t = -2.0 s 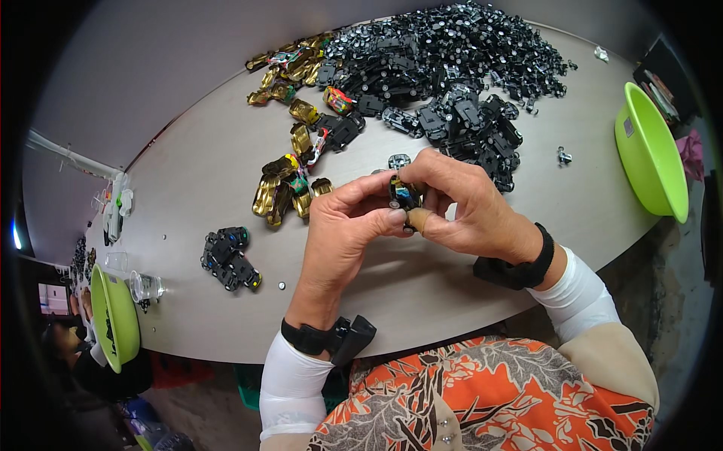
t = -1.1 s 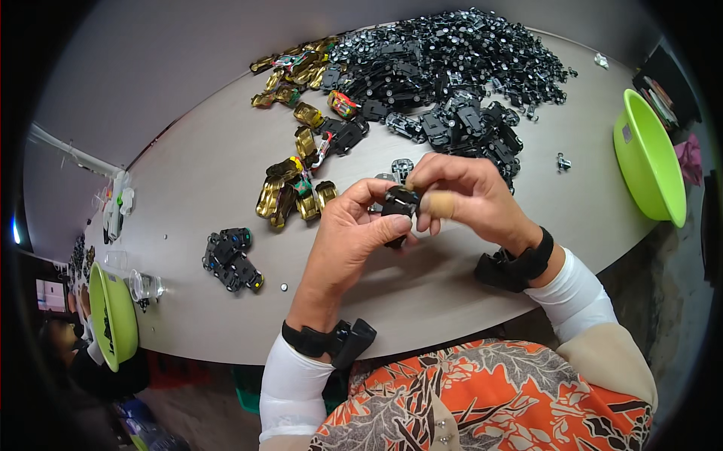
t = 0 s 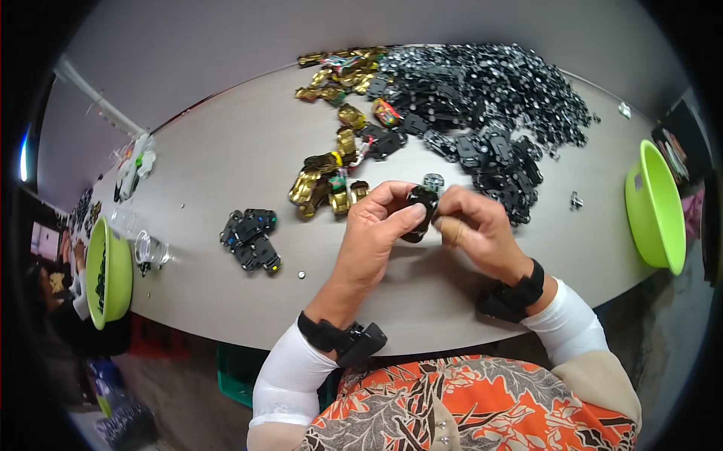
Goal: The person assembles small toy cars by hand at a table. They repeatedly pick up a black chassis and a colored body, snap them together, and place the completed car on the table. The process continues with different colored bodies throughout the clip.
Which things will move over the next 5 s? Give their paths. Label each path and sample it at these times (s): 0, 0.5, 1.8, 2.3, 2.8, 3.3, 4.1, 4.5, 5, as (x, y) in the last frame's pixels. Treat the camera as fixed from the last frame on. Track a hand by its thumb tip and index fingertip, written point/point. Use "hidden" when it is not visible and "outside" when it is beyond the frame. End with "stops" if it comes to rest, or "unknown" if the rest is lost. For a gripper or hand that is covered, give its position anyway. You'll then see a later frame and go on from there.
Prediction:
toy car with black chassis: (419, 212) (419, 252) (273, 203) stops
black toy car chassis: hidden (412, 207) (415, 200) (417, 186) (417, 186) (412, 185) (422, 210) (421, 208) (425, 195)
gold car body with yellow and blue trim: (359, 194) (359, 194) (379, 198) (429, 210) (467, 184) (453, 218) (434, 233) (447, 213) (451, 212)
left hand: (419, 208)/(421, 194) (420, 258)/(420, 248) (368, 196)/(369, 187) (420, 206)/(421, 200) (392, 187)/(405, 172) (407, 192)/(405, 190) (419, 205)/(420, 183) (405, 193)/(416, 182) (425, 208)/(423, 178)
right hand: (439, 226)/(441, 224) (431, 254)/(429, 245) (436, 222)/(434, 217) (431, 220)/(429, 195) (464, 194)/(460, 173) (455, 214)/(448, 197) (443, 236)/(438, 218) (449, 229)/(445, 193) (457, 222)/(446, 185)

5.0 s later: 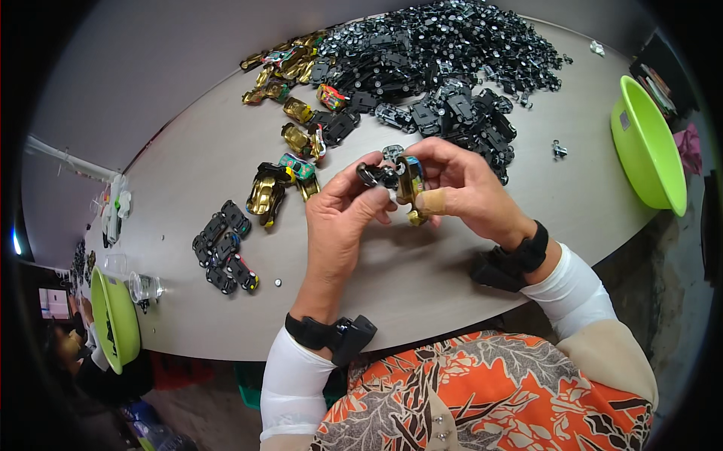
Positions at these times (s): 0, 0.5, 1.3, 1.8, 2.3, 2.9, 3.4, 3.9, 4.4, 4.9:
black toy car chassis: (377, 176) (388, 186) (379, 184) (388, 190) (395, 199) (399, 197) (392, 198) (393, 214) (375, 200) (395, 218)
gold car body with yellow and blue trim: (411, 188) (411, 184) (417, 173) (412, 181) (402, 193) (405, 193) (397, 193) (397, 211) (373, 185) (391, 222)
left hand: (383, 189)/(378, 156) (380, 190)/(381, 160) (365, 184)/(376, 160) (380, 189)/(385, 164) (397, 202)/(395, 169) (400, 203)/(406, 173) (400, 209)/(396, 192) (404, 219)/(398, 208) (381, 194)/(375, 174) (405, 229)/(407, 215)
right hand: (420, 198)/(402, 159) (414, 199)/(404, 159) (418, 194)/(414, 146) (416, 198)/(411, 156) (412, 210)/(406, 180) (409, 199)/(408, 182) (420, 187)/(409, 190) (417, 204)/(405, 200) (405, 204)/(405, 205) (412, 214)/(414, 206)

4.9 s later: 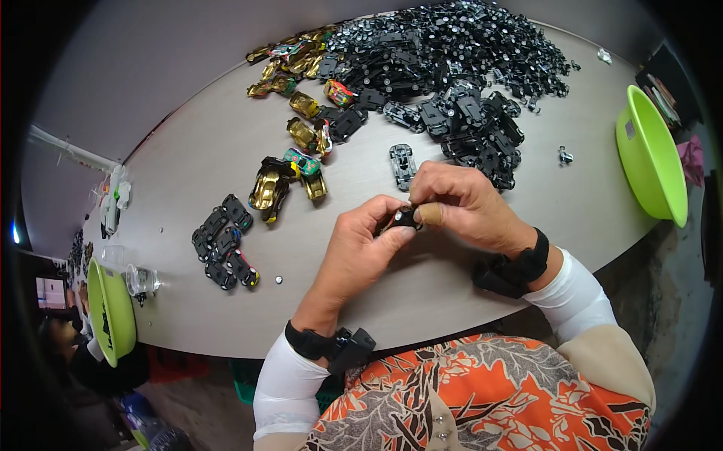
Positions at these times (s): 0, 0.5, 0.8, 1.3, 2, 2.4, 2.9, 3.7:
black toy car chassis: (401, 219) (369, 243) (221, 207) (186, 204) stops
gold car body with yellow and blue trim: (395, 222) (367, 246) hidden hidden hidden hidden hidden hidden
black toy car chassis: (402, 166) (402, 166) (402, 166) (402, 166) (402, 166) (402, 166) (402, 166) (380, 175)
blue and gold car body: hidden hidden hidden (288, 177) (373, 202) (381, 201) (409, 197) (424, 171)
left hand: (409, 230)/(411, 216) (367, 248)/(369, 229) (222, 204)/(208, 193) (278, 182)/(275, 172) (370, 201)/(368, 193) (369, 196)/(379, 189) (418, 209)/(413, 175) (378, 189)/(366, 174)
right hand: (418, 215)/(420, 207) (394, 239)/(399, 228) (408, 207)/(411, 202) (412, 204)/(414, 200) (417, 204)/(400, 178) (415, 192)/(410, 164) (424, 220)/(422, 199) (442, 191)/(431, 169)

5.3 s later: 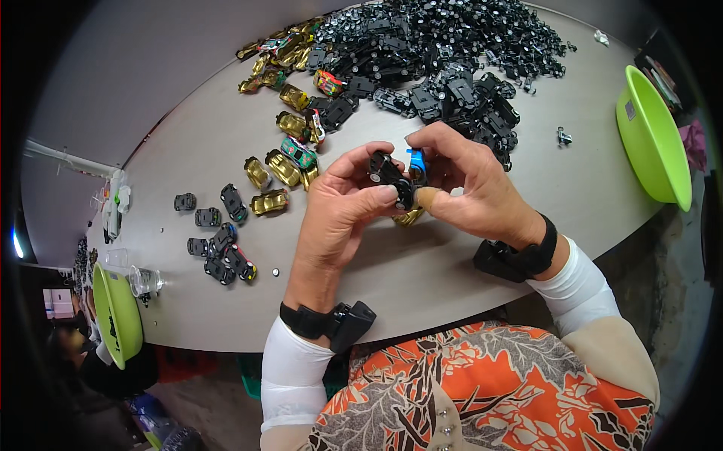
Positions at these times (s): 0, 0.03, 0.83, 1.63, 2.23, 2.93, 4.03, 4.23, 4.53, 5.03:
black toy car chassis: (391, 179) (393, 179) (404, 189) (395, 198) (377, 180) (400, 201) (250, 201) (233, 202) stops
blue and gold car body: (417, 168) (417, 169) (407, 178) (398, 194) (379, 175) (407, 194) hidden hidden hidden hidden
gold car body with purple trim: (408, 215) (408, 215) (408, 215) (408, 215) (408, 215) hidden (401, 222) (385, 244) (380, 257) (397, 187)
gold car body with yellow and red paint: (269, 202) (269, 202) (269, 202) (269, 202) (269, 202) (269, 202) (269, 202) (275, 202) (330, 170) (346, 174)
left hand: (393, 190)/(388, 146) (395, 191)/(390, 146) (407, 192)/(410, 161) (409, 208)/(408, 197) (382, 182)/(366, 161) (411, 214)/(413, 198) (265, 201)/(262, 177) (275, 213)/(280, 195) (328, 186)/(324, 153) (361, 194)/(356, 148)
right hand: (425, 190)/(413, 151) (425, 191)/(412, 153) (413, 186)/(406, 162) (420, 190)/(416, 186) (409, 183)/(408, 178) (424, 195)/(425, 189) (435, 208)/(407, 206) (429, 196)/(406, 189) (399, 275)/(371, 260) (412, 214)/(393, 184)

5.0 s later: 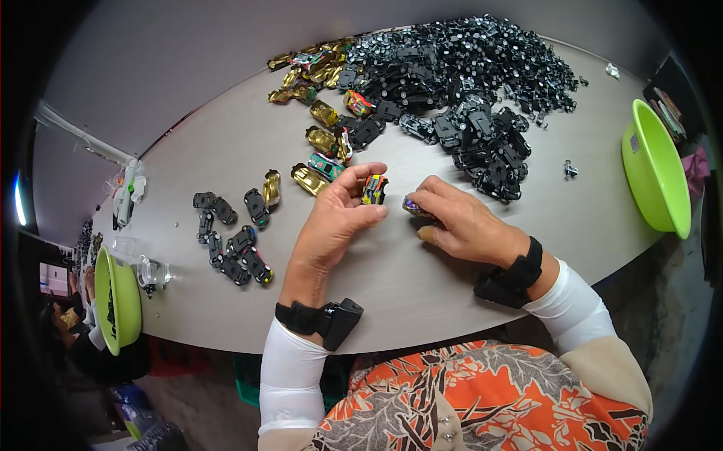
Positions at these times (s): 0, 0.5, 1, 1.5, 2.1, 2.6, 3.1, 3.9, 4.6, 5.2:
gold car body with purple trim: (417, 207) (418, 257) stops
gold car body with yellow and red paint: (374, 191) (378, 184) (383, 190) (407, 207) (439, 211) (441, 178) (442, 189) (447, 184) (430, 196) (424, 202)
black toy car chassis: hidden (453, 171) (413, 205) hidden hidden (413, 200) (409, 195) (411, 199) (411, 204) (416, 215)
left hand: (384, 211)/(381, 168) (382, 198)/(380, 169) (384, 191)/(381, 168) (387, 189)/(403, 188) (434, 189)/(427, 183) (406, 221)/(396, 198) (410, 205)/(408, 174) (411, 205)/(410, 175) (418, 210)/(417, 185) (424, 218)/(422, 183)
right hand: (427, 233)/(413, 204) (467, 181)/(452, 168) (450, 191)/(439, 182) (431, 208)/(418, 182) (446, 218)/(443, 208) (444, 204)/(442, 180) (441, 201)/(432, 167) (441, 212)/(442, 171) (433, 218)/(433, 177) (426, 224)/(419, 192)

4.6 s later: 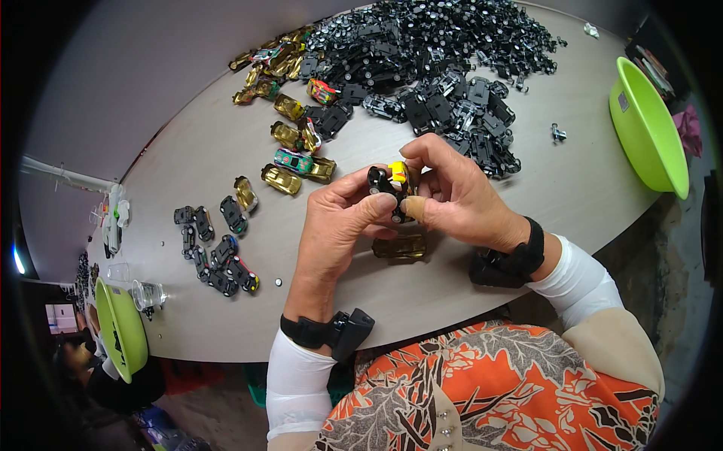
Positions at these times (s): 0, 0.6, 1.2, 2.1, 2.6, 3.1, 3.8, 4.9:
gold car body with purple trim: (400, 246) (400, 246) (400, 246) (400, 246) (400, 246) (400, 246) (398, 250) (405, 213)
gold car body with yellow and red paint: (400, 184) (395, 192) (405, 184) (384, 188) (389, 187) (398, 208) hidden hidden
black toy car chassis: (385, 193) (391, 204) (394, 196) (381, 194) (388, 201) (396, 210) (224, 197) (204, 216)
gold car body: (245, 194) (245, 194) (245, 194) (245, 194) (245, 194) (245, 194) (245, 194) (336, 172)
left hand: (393, 198)/(391, 170) (402, 206)/(396, 168) (392, 201)/(398, 166) (387, 186)/(380, 177) (400, 197)/(400, 186) (413, 217)/(413, 210) (237, 200)/(228, 193) (334, 172)/(333, 166)
right hand: (411, 204)/(406, 160) (404, 212)/(392, 178) (413, 197)/(398, 168) (414, 192)/(409, 187) (423, 176)/(419, 178) (419, 209)/(417, 200) (404, 246)/(402, 216) (413, 192)/(403, 184)

